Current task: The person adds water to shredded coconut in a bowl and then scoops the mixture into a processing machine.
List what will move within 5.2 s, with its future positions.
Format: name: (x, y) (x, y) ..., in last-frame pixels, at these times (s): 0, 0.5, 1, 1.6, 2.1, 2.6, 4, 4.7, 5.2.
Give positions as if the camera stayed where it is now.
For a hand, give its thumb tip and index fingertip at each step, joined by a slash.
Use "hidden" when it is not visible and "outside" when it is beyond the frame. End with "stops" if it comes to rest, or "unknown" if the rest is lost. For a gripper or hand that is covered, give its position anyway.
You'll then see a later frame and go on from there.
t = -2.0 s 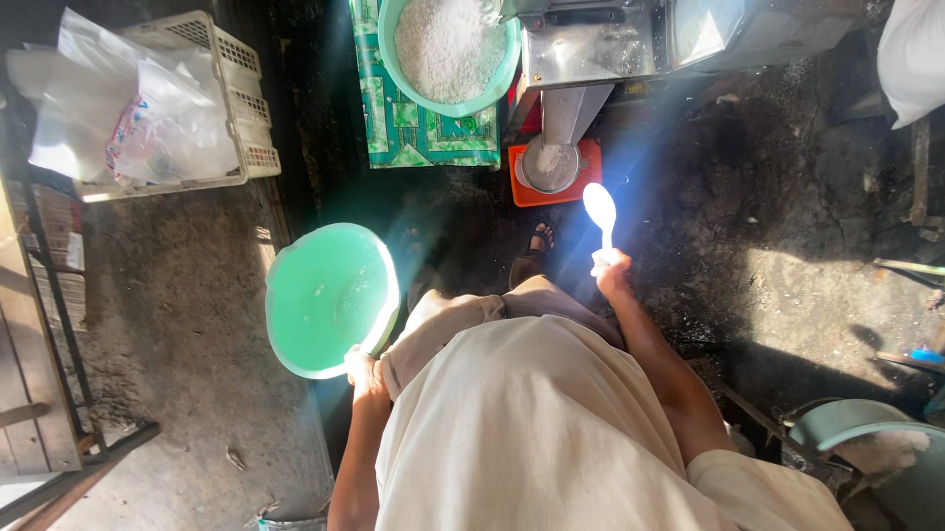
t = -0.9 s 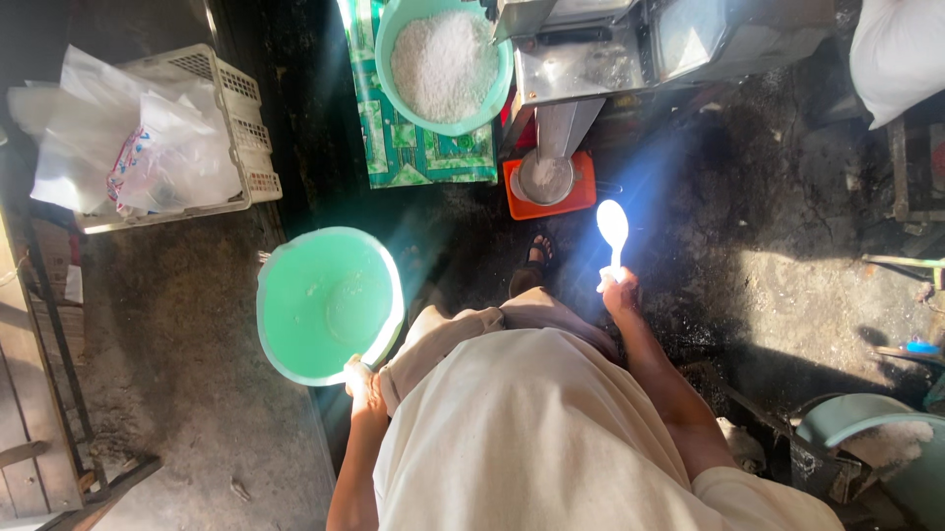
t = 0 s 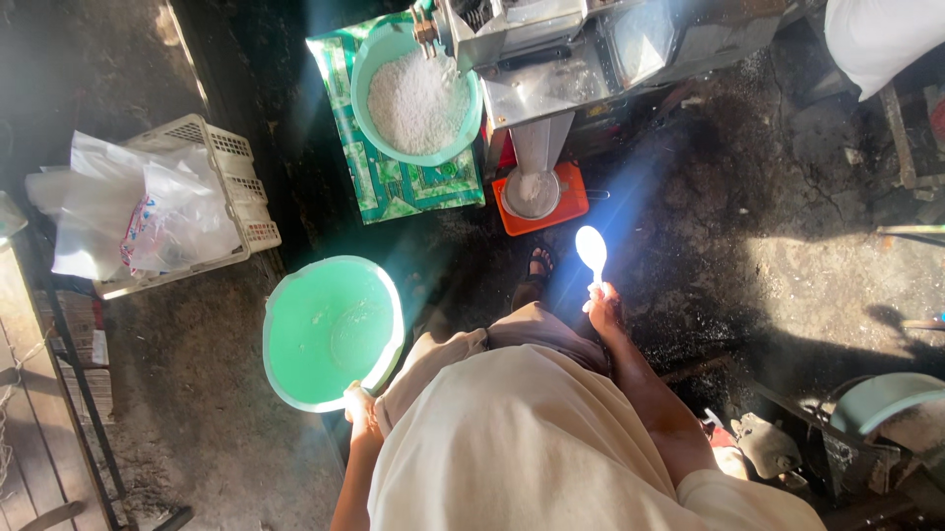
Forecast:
green plastic basin: (332, 335) (336, 333) (332, 337) (338, 332) (336, 329) (336, 326) (333, 331) (332, 284) (323, 206)
blue plastic spoon: (595, 270) (587, 268) (582, 266) (589, 270) (587, 268) (587, 267) (599, 266) (555, 219) (454, 124)
left hand: (361, 386)/(355, 399) (365, 384)/(359, 399) (364, 373)/(365, 404) (366, 383)/(370, 391) (363, 379)/(364, 389) (361, 378)/(365, 385) (371, 358)/(348, 383) (361, 331)/(359, 346) (344, 259)/(324, 269)
right hand: (592, 283)/(588, 291) (581, 281)/(581, 289) (582, 279)/(578, 286) (589, 287)/(588, 296) (588, 284)/(587, 295) (587, 284)/(585, 294) (603, 282)/(597, 282) (569, 245)/(561, 234) (466, 162)/(466, 150)

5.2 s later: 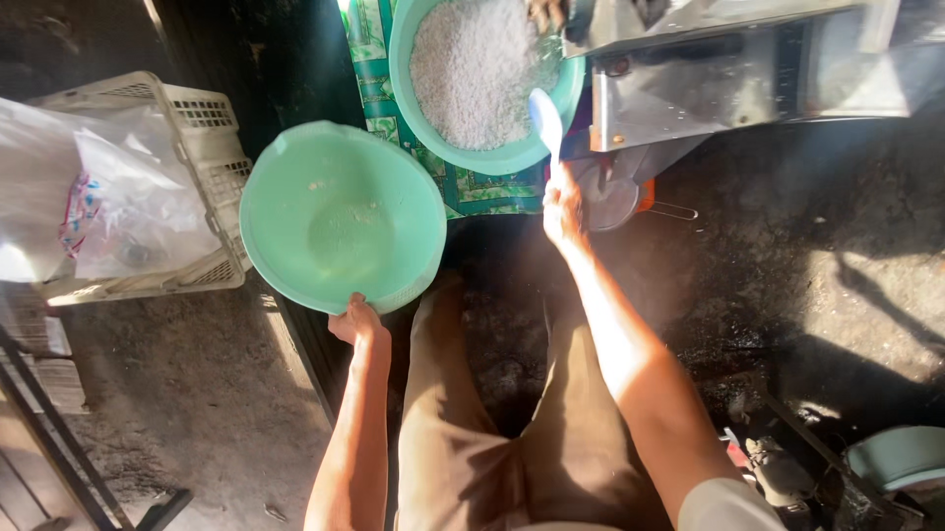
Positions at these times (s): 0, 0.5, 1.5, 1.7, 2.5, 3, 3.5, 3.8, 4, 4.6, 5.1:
green plastic basin: (343, 218) (344, 180) (322, 161) (315, 150) (322, 84) (417, 7) (483, 47) (496, 49) (517, 100) stops
green basin of shredded coconut: (484, 71) (484, 71) (484, 71) (484, 71) (490, 75) (476, 139) (519, 255) (560, 280) (613, 303) (927, 362) outside
blue plastic spoon: (554, 140) (496, 89) (517, 133) (517, 133) (515, 159) (505, 230) (549, 337) (586, 364) (639, 396) (919, 490) outside
left hand: (373, 296)/(345, 303) (357, 274)/(341, 268) (336, 243)/(312, 251) (337, 235)/(303, 238) (325, 174)/(305, 170) (402, 123)/(398, 107) (462, 125)/(447, 120) (476, 145)/(441, 150) (475, 302)/(439, 285) (786, 395)/(739, 361) outside
right hand: (552, 184)/(552, 162) (517, 120)/(516, 108) (544, 151)/(532, 167) (519, 156)/(512, 164) (520, 176)/(528, 179) (511, 247)/(509, 249) (546, 360)/(545, 359) (577, 385)/(566, 378) (620, 422)/(626, 404) (845, 465)/(842, 463) outside

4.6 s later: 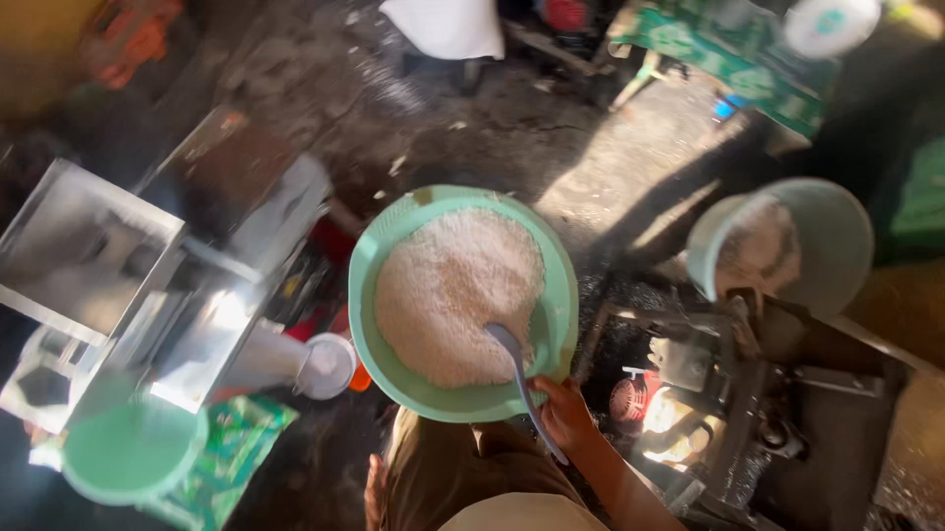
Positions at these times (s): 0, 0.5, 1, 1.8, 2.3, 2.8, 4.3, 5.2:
green basin of shredded coconut: (464, 302) (581, 192) (610, 104) (630, 86) (661, 49) (672, 16) (697, 30) (699, 47)
blue plastic spoon: (523, 383) (632, 252) (665, 128) (727, 77) (754, 23) outside outside outside
left hand: (363, 444)/(364, 435) (528, 242)/(532, 220) (557, 152)/(539, 146) (651, 113)/(634, 107) (685, 89)/(662, 86) (694, 75)/(667, 77) (754, 75)/(712, 102) (768, 86)/(729, 115)
right hand: (536, 389)/(528, 393) (616, 285)/(614, 281) (674, 163)/(654, 175) (751, 4)/(744, 0) outside outside outside outside

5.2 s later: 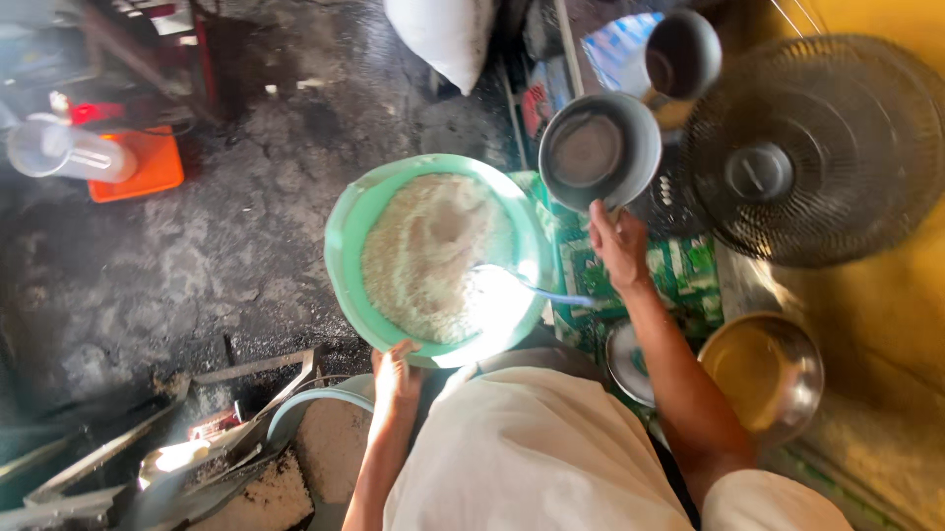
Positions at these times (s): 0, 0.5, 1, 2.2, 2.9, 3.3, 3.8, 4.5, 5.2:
green basin of shredded coconut: (439, 260) (398, 244) (328, 201) outside outside outside outside outside outside
blue plastic spoon: (532, 291) (492, 258) (410, 188) outside outside outside outside outside outside
small metal pot with handle: (598, 152) (630, 254) (614, 244) hidden hidden hidden hidden hidden hidden
left hand: (424, 357)/(394, 340) (394, 369)/(394, 344) (338, 301)/(323, 281) (28, 51)/(31, 62) outside (5, 4)/(12, 29) outside/(14, 33) outside outside
right hand: (592, 209)/(591, 241) (615, 260)/(601, 278) (578, 213)/(581, 208) outside outside outside outside outside outside

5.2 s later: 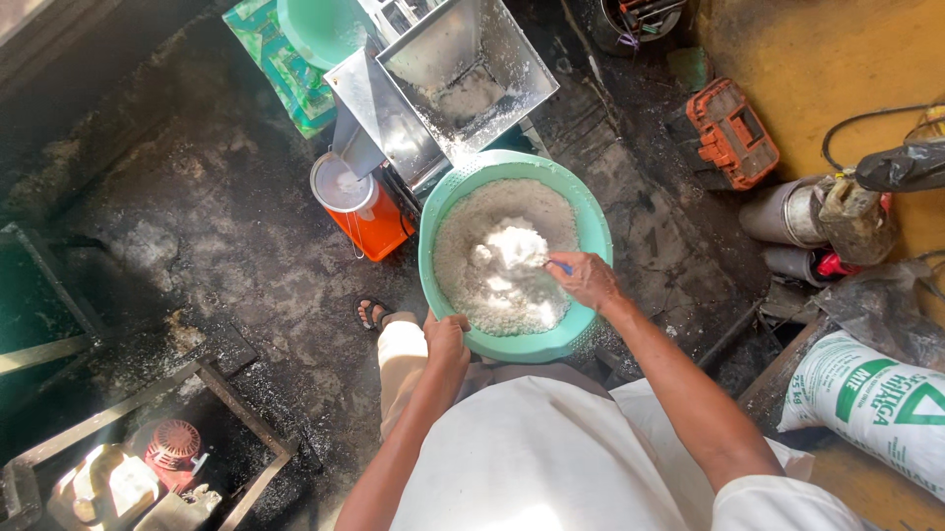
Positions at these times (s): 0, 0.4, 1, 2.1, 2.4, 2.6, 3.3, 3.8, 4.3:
green basin of shredded coconut: (515, 257) (513, 257) (517, 255) (523, 256) (525, 256) (521, 251) (528, 243) (530, 258) (412, 315)
blue plastic spoon: (546, 261) (566, 257) (537, 101) (624, 233) (600, 217) (604, 208) (612, 208) (612, 226) (480, 283)
left hand: (472, 328)/(448, 296) (470, 330)/(450, 301) (479, 327)/(451, 296) (469, 322)/(455, 296) (469, 315)/(459, 287) (471, 306)/(460, 278) (469, 295)/(461, 274) (474, 320)/(467, 295) (361, 387)/(357, 358)
right hand: (549, 272)/(543, 266) (578, 266)/(570, 261) (549, 119)/(552, 123) (633, 256)/(632, 250) (614, 236)/(612, 231) (612, 233)/(614, 226) (621, 234)/(622, 229) (624, 246)/(621, 247) (489, 311)/(496, 301)

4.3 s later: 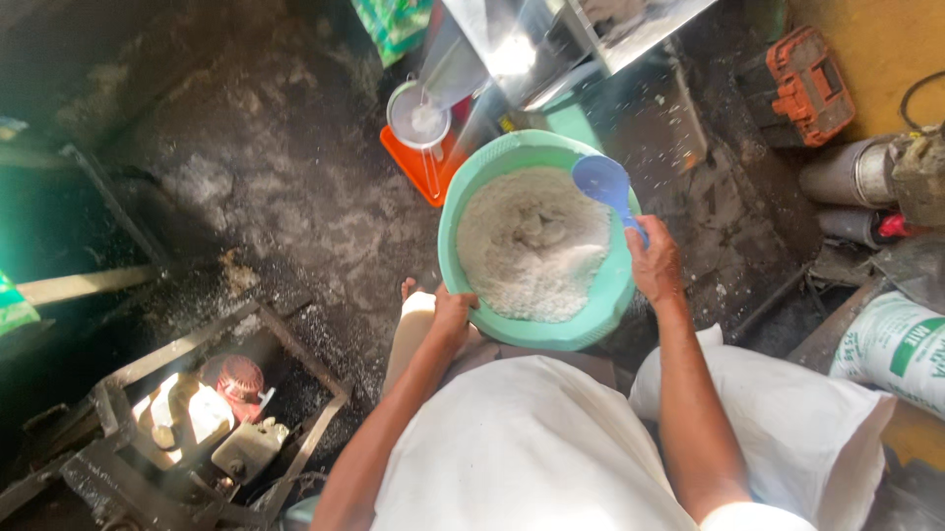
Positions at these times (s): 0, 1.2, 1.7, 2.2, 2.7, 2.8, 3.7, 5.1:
green basin of shredded coconut: (539, 240) (646, 184) (660, 181) (664, 168) (653, 170) (654, 169) (660, 187) (660, 186)
blue plastic spoon: (620, 207) (722, 232) (716, 225) (710, 220) (698, 223) (700, 222) (704, 238) (717, 217)
left hand: (480, 313)/(469, 286) (581, 207)/(584, 165) (588, 189)/(590, 171) (585, 201)/(575, 163) (574, 193)/(561, 154) (572, 193)/(560, 151) (584, 202)/(581, 150) (586, 237)/(576, 209)
right hand: (632, 234)/(634, 227) (713, 253)/(710, 251) (708, 239)/(707, 236) (703, 234)/(702, 233) (689, 229)/(694, 229) (692, 230)/(696, 230) (697, 256)/(698, 254) (715, 252)/(714, 248)

